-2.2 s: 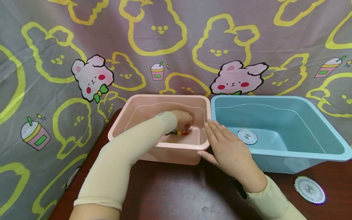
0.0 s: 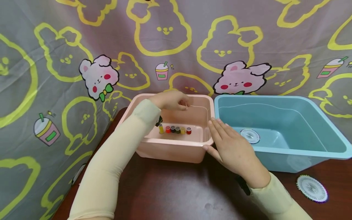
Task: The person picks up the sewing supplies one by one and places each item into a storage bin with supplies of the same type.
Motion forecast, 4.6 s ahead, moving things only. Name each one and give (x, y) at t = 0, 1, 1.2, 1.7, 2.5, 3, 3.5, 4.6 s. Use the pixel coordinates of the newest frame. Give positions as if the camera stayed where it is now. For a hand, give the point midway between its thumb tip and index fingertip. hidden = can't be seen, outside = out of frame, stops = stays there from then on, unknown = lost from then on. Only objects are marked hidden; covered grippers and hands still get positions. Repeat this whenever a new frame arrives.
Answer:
left hand: (188, 109) (180, 108) (176, 103) (152, 96) (119, 103) (113, 117) (113, 133) (112, 158)

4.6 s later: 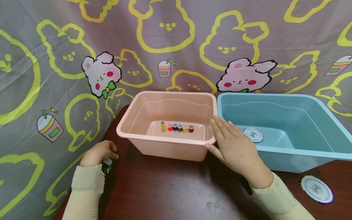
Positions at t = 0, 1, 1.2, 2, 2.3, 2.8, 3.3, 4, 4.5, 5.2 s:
white thread spool: (108, 161) (117, 155) (119, 153) (118, 139) (118, 137) (116, 130) (114, 124) (109, 115) (119, 109) (146, 102)
left hand: (114, 155) (116, 156) (118, 155) (119, 140) (118, 137) (116, 131) (112, 124) (108, 115) (119, 109) (146, 102)

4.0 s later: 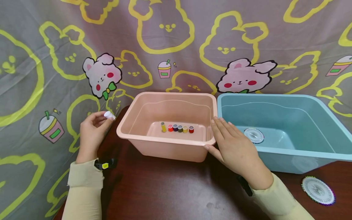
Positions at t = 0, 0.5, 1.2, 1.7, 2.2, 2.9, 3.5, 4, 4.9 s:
white thread spool: (109, 116) (119, 110) (146, 103) (163, 95) (177, 92) (191, 99) (198, 109) (200, 112) (199, 122)
left hand: (109, 116) (119, 109) (146, 103) (164, 96) (178, 92) (192, 100) (199, 110) (201, 113) (200, 123)

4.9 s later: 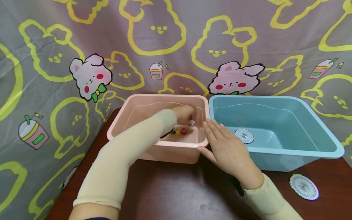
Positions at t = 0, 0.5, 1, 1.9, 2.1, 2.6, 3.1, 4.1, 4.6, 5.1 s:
white thread spool: (191, 123) (191, 127) (192, 130) stops
left hand: (193, 125) (193, 128) (192, 132) (190, 132) (190, 131) (192, 122) (196, 102) (181, 106) (186, 117) (193, 122)

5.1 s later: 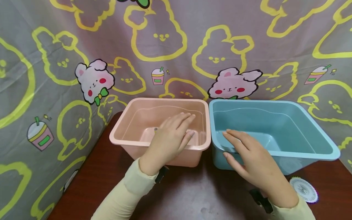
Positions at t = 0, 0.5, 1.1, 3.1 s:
left hand: (194, 124) (207, 136) (220, 145) unknown
right hand: (224, 145) (243, 146) (266, 146) (330, 163)

